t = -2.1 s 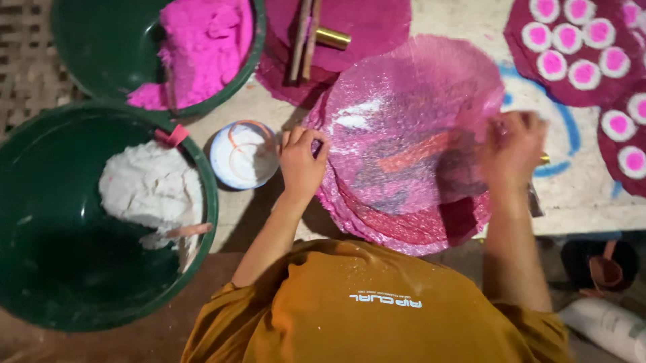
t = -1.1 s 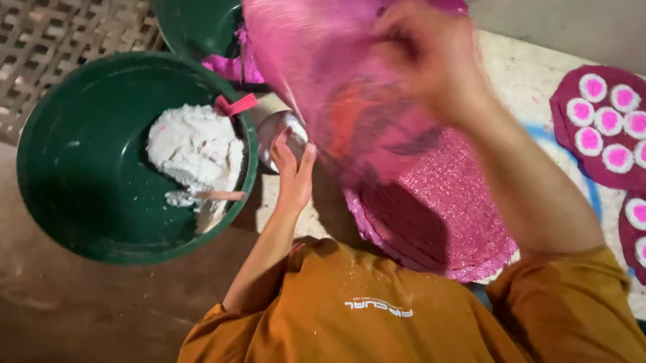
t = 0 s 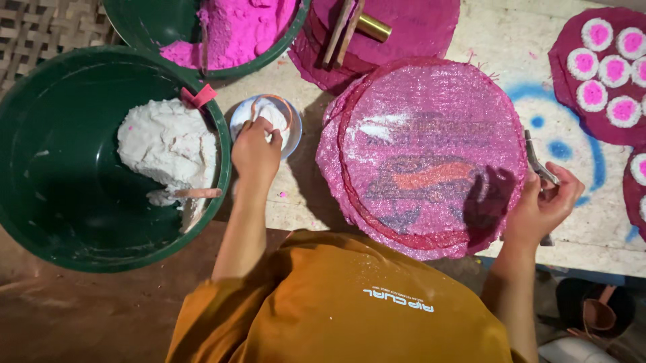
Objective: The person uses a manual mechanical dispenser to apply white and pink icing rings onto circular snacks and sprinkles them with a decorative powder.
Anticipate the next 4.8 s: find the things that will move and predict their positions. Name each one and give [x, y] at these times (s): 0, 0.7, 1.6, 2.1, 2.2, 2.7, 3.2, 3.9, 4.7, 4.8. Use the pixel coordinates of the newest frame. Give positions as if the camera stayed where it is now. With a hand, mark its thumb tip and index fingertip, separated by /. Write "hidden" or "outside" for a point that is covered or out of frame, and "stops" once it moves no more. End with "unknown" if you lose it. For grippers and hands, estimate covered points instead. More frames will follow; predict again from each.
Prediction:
white plastic ring mold: [268, 119] [369, 140] [373, 145] [373, 145] [373, 145] [373, 145] [378, 145] [408, 108] [407, 126] [407, 126]
hand dough press with brass nozzle: [540, 171] [540, 177] [417, 145] [392, 129] [396, 128] [386, 122] [504, 118] [518, 141] [312, 361] [268, 353]
left hand: [277, 131]/[269, 131] [354, 167]/[355, 164] [322, 53]/[364, 65] [298, 66]/[321, 80] [312, 65]/[331, 82] [292, 51]/[315, 72] [384, 170]/[375, 105] [447, 160]/[473, 110] [290, 326]/[324, 294] [244, 310]/[271, 278]
right hand: [531, 175]/[545, 172] [529, 200]/[577, 187] [463, 158]/[450, 198] [426, 135]/[430, 176] [433, 135]/[445, 169] [416, 135]/[420, 153] [556, 145]/[514, 175] [524, 230]/[486, 200] outside/[388, 354] outside/[355, 340]

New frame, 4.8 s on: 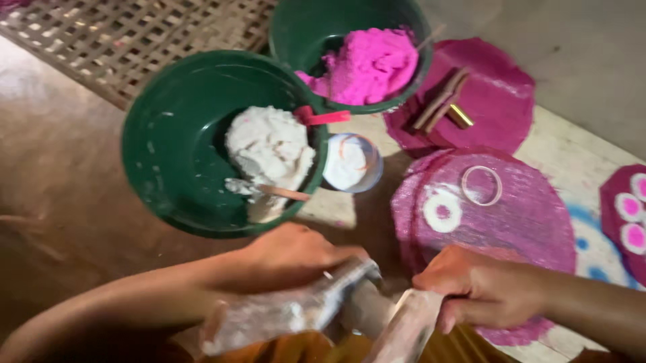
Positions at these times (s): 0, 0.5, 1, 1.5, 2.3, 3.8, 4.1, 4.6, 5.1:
hand dough press with brass nozzle: [358, 308] [191, 139] [141, 122] [141, 116] [244, 139] [235, 129] [187, 103] [199, 96] [188, 65]
wooden spatula: [278, 192] [278, 192] [248, 154] [262, 173] [259, 156] [259, 152] [268, 129] [283, 143] [264, 169]
left hand: [320, 278]/[352, 259] [197, 175]/[226, 158] [173, 127]/[146, 102] [169, 115]/[143, 92] [253, 154]/[258, 122] [245, 144]/[242, 99] [224, 120]/[218, 90] [221, 107]/[206, 80] [209, 80]/[202, 64]
right hand: [447, 325]/[446, 316] [292, 96]/[281, 72] [279, 168]/[278, 163] [274, 185]/[277, 179] [267, 160]/[259, 145] [270, 159]/[263, 135] [306, 159]/[288, 127] [284, 166]/[280, 149] [284, 190]/[280, 169]

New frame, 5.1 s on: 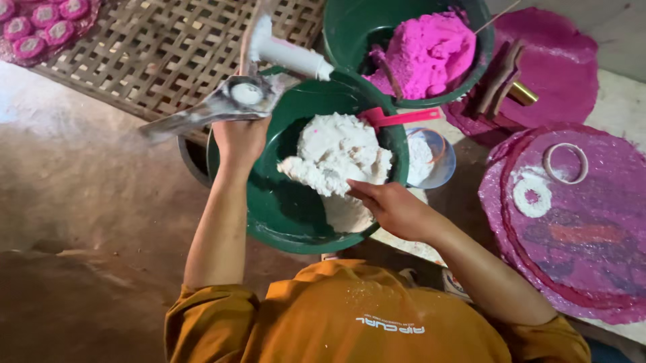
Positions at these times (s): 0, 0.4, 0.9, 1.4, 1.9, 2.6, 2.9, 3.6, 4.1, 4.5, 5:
round pink mesh sheet: [580, 212] [580, 212] [580, 212] [580, 212] outside outside outside stops
white plastic ring mold: [565, 163] [565, 163] [565, 163] [565, 163] [565, 163] [565, 163] [553, 179] [540, 196] stops
hand dough press with brass nozzle: [247, 91] [451, 208] [607, 262] outside outside outside outside [626, 215] [605, 171] [598, 180] [595, 166]
wooden spatula: [325, 179] [325, 213] stops
left hand: [271, 102]/[260, 86] [410, 242]/[438, 213] [523, 285]/[545, 249] [628, 278]/[634, 282] [570, 205]/[591, 182] [507, 204]/[513, 171] [529, 196]/[532, 195] [576, 116]/[636, 112] [539, 101]/[564, 93] [525, 112]/[545, 114] [537, 86]/[557, 96]
right hand: [365, 201]/[354, 180] [576, 152]/[499, 112] outside outside outside/[624, 247] outside outside outside/[597, 275] outside/[617, 228] outside/[626, 244] [637, 194]/[604, 229]

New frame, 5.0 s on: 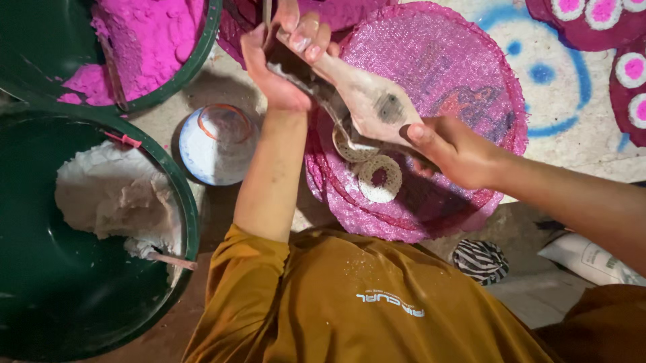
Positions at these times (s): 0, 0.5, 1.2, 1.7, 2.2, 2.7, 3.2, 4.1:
white plastic ring mold: [354, 140] [353, 134] [370, 100] [364, 89] [364, 89] [364, 89] [359, 77] [412, 67]
hand dough press with brass nozzle: [368, 109] [475, 100] [522, 115] [419, 90] [380, 67] [373, 53] [500, 48] [471, 265]
left hand: [257, 32]/[288, 37] [353, 158]/[343, 94] [371, 135]/[365, 60] outside outside/[301, 16] outside [377, 94]/[348, 33] [484, 250]/[493, 234]
right hand: [413, 128]/[413, 160] [541, 133]/[473, 139] [595, 166]/[487, 157] [471, 96]/[448, 136] [413, 74]/[427, 112] [404, 67]/[406, 72] [548, 80]/[496, 111] [545, 293]/[577, 238]

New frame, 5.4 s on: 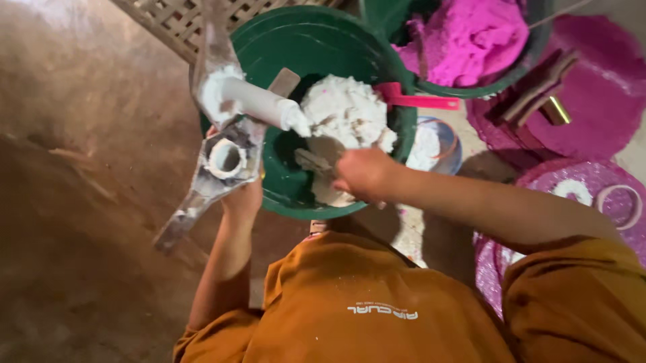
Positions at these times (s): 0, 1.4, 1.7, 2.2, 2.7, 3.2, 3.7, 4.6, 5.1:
hand dough press with brass nozzle: [230, 141] [261, 133] [321, 135] [329, 122] [322, 124] [286, 78] [291, 69] [510, 242] [608, 354]
wooden spatula: [321, 164] [385, 174] [344, 142] [344, 138] [345, 139] [331, 100] [331, 115] [304, 166] [304, 166]
left hand: [260, 151]/[239, 129] [276, 134]/[257, 109] [338, 163]/[332, 116] [333, 146]/[334, 92] [325, 142]/[328, 91] [305, 78]/[280, 40] [309, 67]/[274, 23] [470, 262]/[482, 238] [568, 352]/[571, 329]
right hand: [341, 190]/[365, 188] [436, 186]/[413, 170] [379, 149]/[370, 129] [383, 153]/[374, 132] [387, 158]/[381, 138] [348, 130]/[343, 88] [355, 145]/[354, 119] [628, 306]/outside outside

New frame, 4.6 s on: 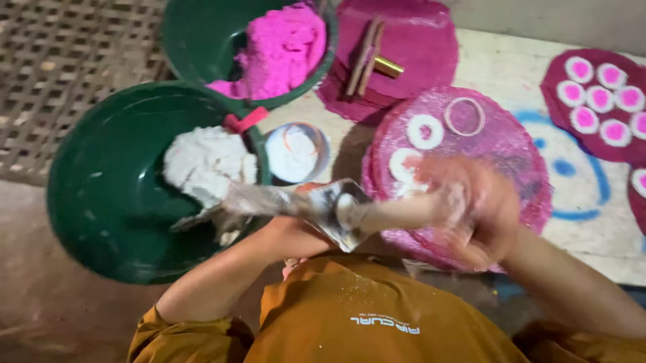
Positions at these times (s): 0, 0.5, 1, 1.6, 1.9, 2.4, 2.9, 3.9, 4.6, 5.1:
round pink mesh sheet: [469, 156] [469, 156] [474, 165] [446, 171] [459, 152] [474, 127] stops
white plastic ring mold: [464, 116] [464, 116] [464, 116] [464, 116] [464, 116] [464, 116] [464, 116] [464, 116] [464, 116] [409, 142]
hand dough press with brass nozzle: [353, 212] [478, 258] [495, 195] [569, 189] [533, 157] [461, 159] [480, 129] [459, 112] [473, 136] [532, 154]
left hand: [350, 240]/[353, 214] [465, 270]/[461, 248] [450, 206]/[463, 192] [383, 132]/[385, 132] [386, 190]/[380, 150] [415, 113]/[407, 88] [406, 67]/[427, 42] [387, 58]/[414, 51] [418, 83]/[434, 76] [401, 169]/[411, 116]
right hand: [440, 221]/[461, 166] [520, 292]/[560, 278] [548, 270]/[500, 207] [563, 255]/[534, 207] [542, 219]/[504, 176] [509, 201]/[460, 193] [549, 160]/[519, 184] [493, 131]/[491, 167] [524, 159]/[491, 181] [581, 190]/[508, 174]

